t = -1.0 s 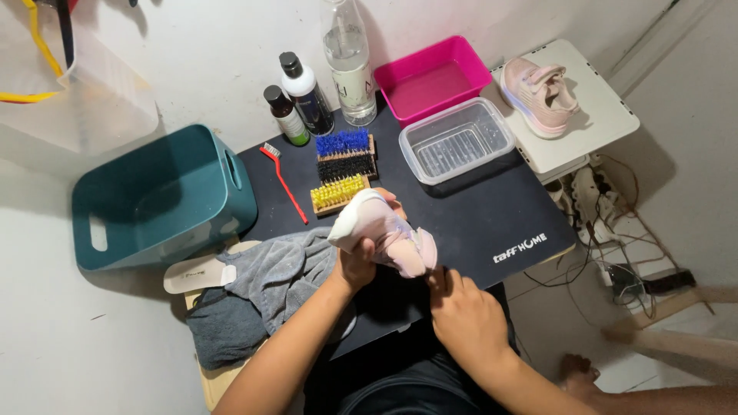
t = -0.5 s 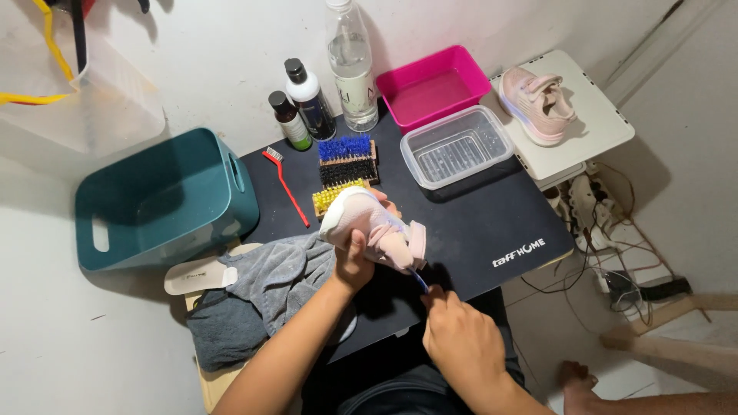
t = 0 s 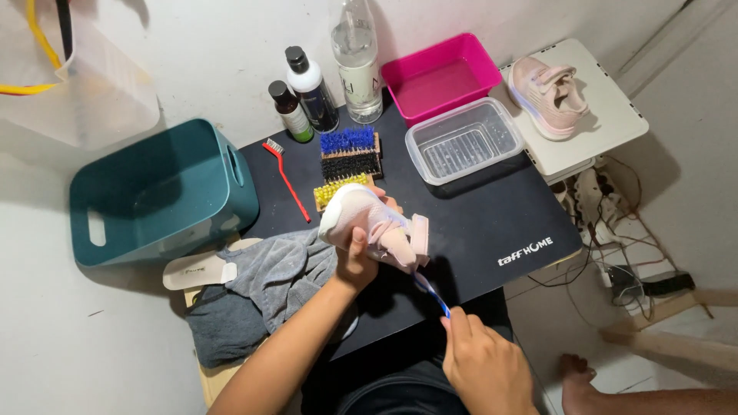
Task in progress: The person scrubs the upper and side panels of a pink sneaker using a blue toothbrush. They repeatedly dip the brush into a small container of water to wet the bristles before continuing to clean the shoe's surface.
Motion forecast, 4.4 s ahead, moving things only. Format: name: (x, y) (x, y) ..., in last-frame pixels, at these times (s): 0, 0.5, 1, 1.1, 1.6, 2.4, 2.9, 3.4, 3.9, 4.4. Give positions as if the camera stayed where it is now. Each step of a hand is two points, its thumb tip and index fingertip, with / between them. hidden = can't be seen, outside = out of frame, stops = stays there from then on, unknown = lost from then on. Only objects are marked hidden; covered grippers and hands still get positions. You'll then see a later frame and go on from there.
pink sneaker: (374, 227) (370, 220) (368, 214) (367, 214) (380, 210) (382, 204) (382, 202) (387, 203) stops
blue toothbrush: (441, 303) (434, 282) (440, 275) (465, 281) (460, 261) (460, 245) (474, 243) (477, 247) (480, 247) (489, 247)
left hand: (359, 234)/(381, 199) (351, 222)/(370, 193) (349, 216)/(370, 189) (349, 216)/(368, 188) (368, 219)/(381, 187) (367, 207)/(380, 181) (365, 199)/(384, 178) (369, 199)/(393, 180) (368, 197)/(392, 183) (373, 186)/(393, 181)
right hand: (447, 323)/(458, 327) (442, 295)/(443, 285) (448, 287)/(449, 277) (478, 296)/(478, 283) (472, 275)/(473, 265) (490, 259)/(477, 240) (503, 248)/(496, 241) (495, 250)/(490, 244) (500, 251)/(493, 241) (507, 251)/(501, 244)

